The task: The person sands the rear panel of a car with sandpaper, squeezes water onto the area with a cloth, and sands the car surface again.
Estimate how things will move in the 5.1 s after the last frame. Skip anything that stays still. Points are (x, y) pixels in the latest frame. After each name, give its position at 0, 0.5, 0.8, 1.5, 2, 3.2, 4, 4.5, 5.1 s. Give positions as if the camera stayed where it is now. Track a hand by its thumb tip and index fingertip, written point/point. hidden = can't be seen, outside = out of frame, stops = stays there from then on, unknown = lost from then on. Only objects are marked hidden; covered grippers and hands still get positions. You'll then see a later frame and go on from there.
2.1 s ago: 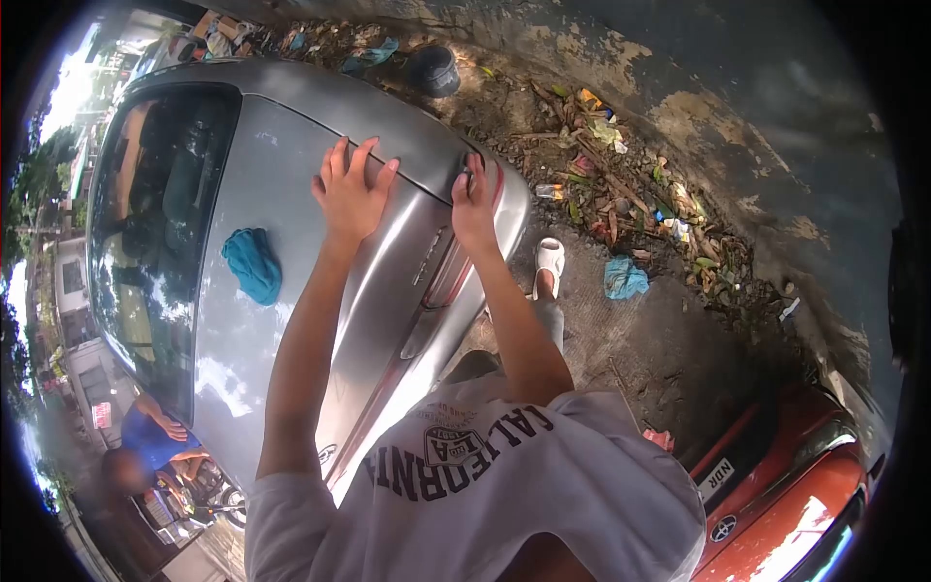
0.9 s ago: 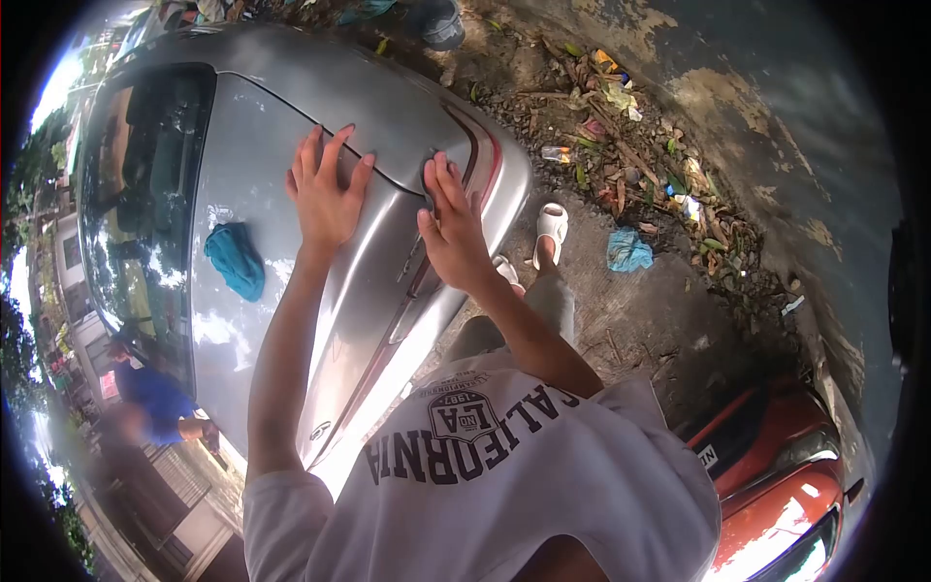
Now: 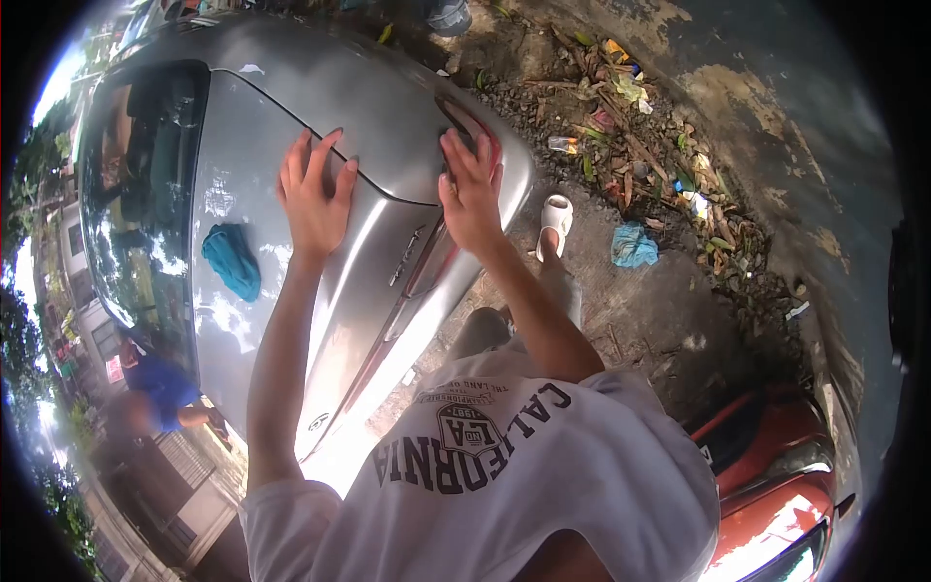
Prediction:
dark gray sandpaper: (454, 150) (457, 167) (439, 185) (430, 188) (416, 196) (458, 140) (515, 155) (434, 205) (432, 190)
right hand: (438, 179)/(445, 139) (429, 188)/(453, 144) (412, 214)/(435, 170) (422, 203)/(443, 163) (411, 210)/(432, 170) (439, 166)/(446, 132) (510, 161)/(523, 139) (408, 245)/(423, 203) (408, 226)/(424, 181)

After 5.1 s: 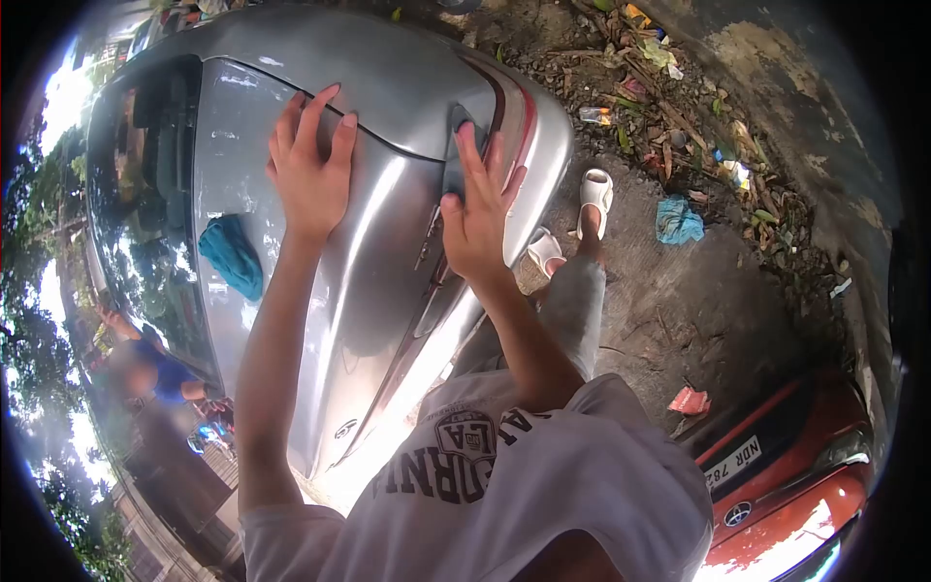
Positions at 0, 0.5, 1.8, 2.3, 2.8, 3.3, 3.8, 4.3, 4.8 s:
dark gray sandpaper: (458, 145) (544, 153) (450, 162) (462, 147) (484, 126) (446, 115) (453, 148) (466, 141) (461, 124)
right hand: (431, 192)/(447, 134) (531, 170)/(544, 127) (441, 202)/(468, 147) (450, 194)/(472, 143) (459, 172)/(483, 123) (429, 168)/(453, 109) (434, 193)/(458, 135) (451, 191)/(473, 137) (462, 174)/(477, 122)

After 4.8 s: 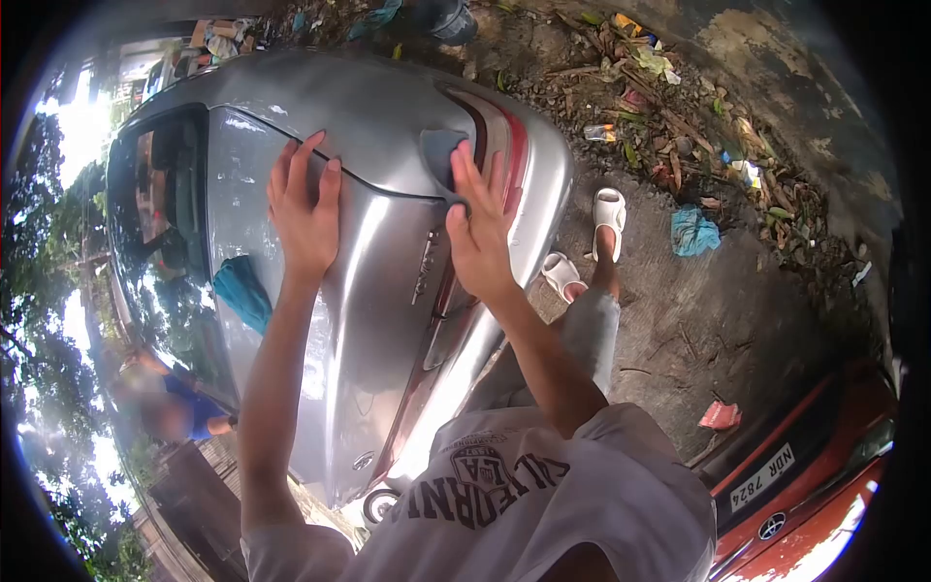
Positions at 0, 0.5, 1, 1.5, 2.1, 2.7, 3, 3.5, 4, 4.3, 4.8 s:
dark gray sandpaper: (442, 159) (376, 185) (457, 150) (442, 140) (451, 186) (571, 88) (463, 124) (398, 171) (448, 165) (471, 152) (473, 172)
right hand: (448, 207)/(458, 155) (406, 210)/(421, 157) (450, 208)/(465, 156) (427, 200)/(446, 148) (437, 239)/(449, 186) (551, 111)/(544, 82) (454, 178)/(466, 128) (411, 220)/(417, 161) (439, 222)/(453, 169) (458, 202)/(470, 153) (475, 152)/(473, 113)

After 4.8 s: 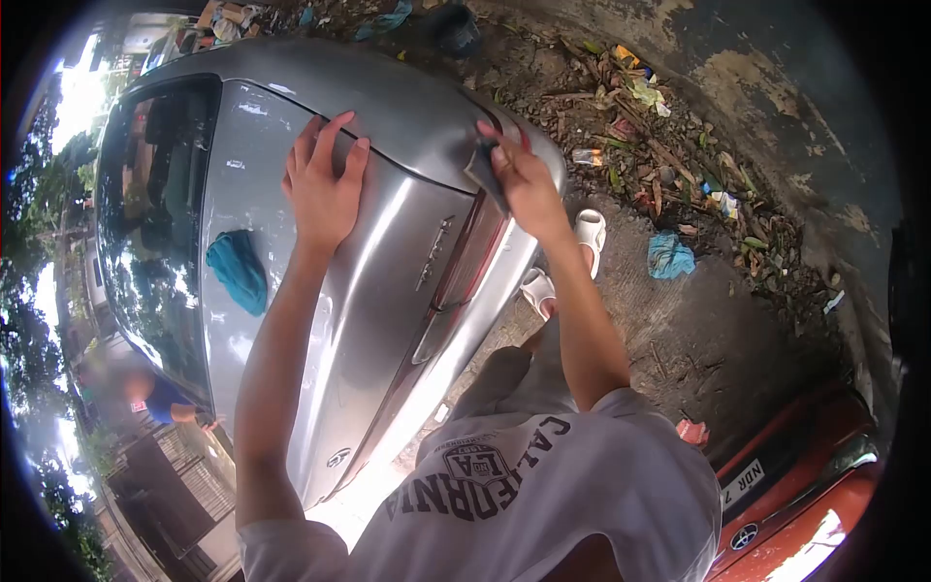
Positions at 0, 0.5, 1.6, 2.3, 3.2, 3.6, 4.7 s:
dark gray sandpaper: (487, 172) (496, 282) (558, 25) (396, 108) (388, 113) (384, 116) (475, 150)
left hand: (361, 143)/(347, 116) (386, 155)/(372, 120) (406, 210)/(328, 189) (298, 227)/(262, 231) (295, 226)/(261, 232) unknown
right hand: (493, 153)/(494, 119) (499, 254)/(488, 225) (558, 33)/(538, 16) (409, 143)/(361, 110) (418, 158)/(412, 115) (388, 150)/(369, 114) (495, 162)/(440, 161)

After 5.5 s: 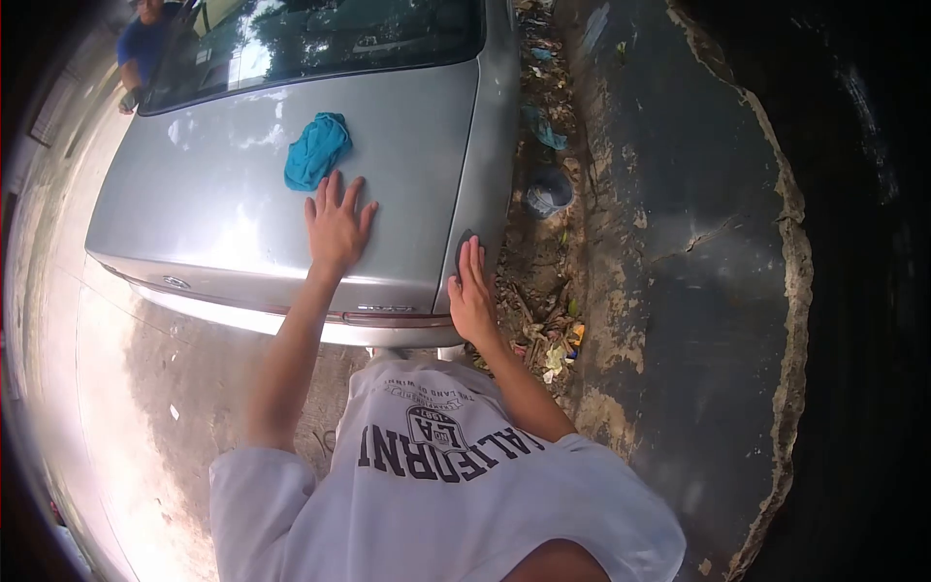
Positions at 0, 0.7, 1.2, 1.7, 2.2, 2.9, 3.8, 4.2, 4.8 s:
dark gray sandpaper: (468, 255) (513, 296) (537, 318) (542, 395) (544, 447) hidden (472, 303) (456, 285) (473, 231)
teal cloth: (317, 150) (317, 150) (317, 150) (428, 222) (370, 123) (332, 140) stops
left hand: (370, 203)/(358, 177) (369, 200)/(357, 174) (354, 187)/(348, 158) (444, 238)/(437, 216) (390, 140)/(358, 112) (410, 299)/(444, 269) (414, 288)/(435, 233) (419, 292)/(434, 234) (420, 293)/(435, 235)
right hand: (448, 279)/(467, 242) (467, 182)/(476, 155) (551, 314)/(553, 299) (531, 457)/(523, 464) (551, 446)/(540, 454) (531, 327)/(531, 325) (455, 319)/(460, 282) (447, 314)/(459, 276) (455, 253)/(472, 221)

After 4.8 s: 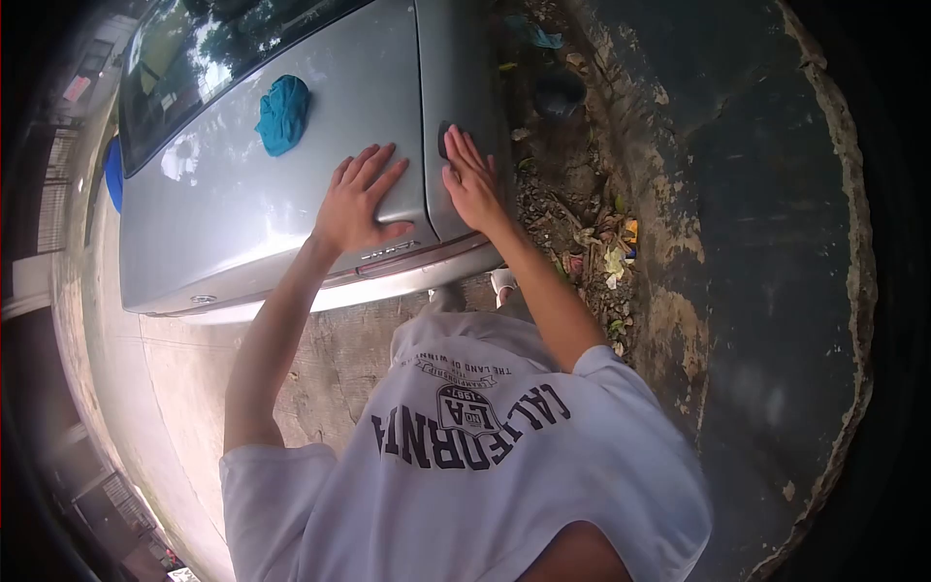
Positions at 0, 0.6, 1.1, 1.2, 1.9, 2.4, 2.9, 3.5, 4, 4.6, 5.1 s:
dark gray sandpaper: (451, 143) (422, 67) (426, 36) (424, 84) (443, 192) (428, 146) (431, 74) (433, 71) (426, 39) (419, 10) (429, 37)
right hand: (440, 172)/(447, 134) (405, 99)/(413, 70) (411, 57)/(416, 39) (417, 118)/(418, 82) (434, 210)/(429, 163) (422, 175)/(418, 131) (424, 103)/(426, 71) (426, 97)/(428, 65) (422, 9)/outside (405, 23)/(415, 6) (421, 57)/(425, 34)

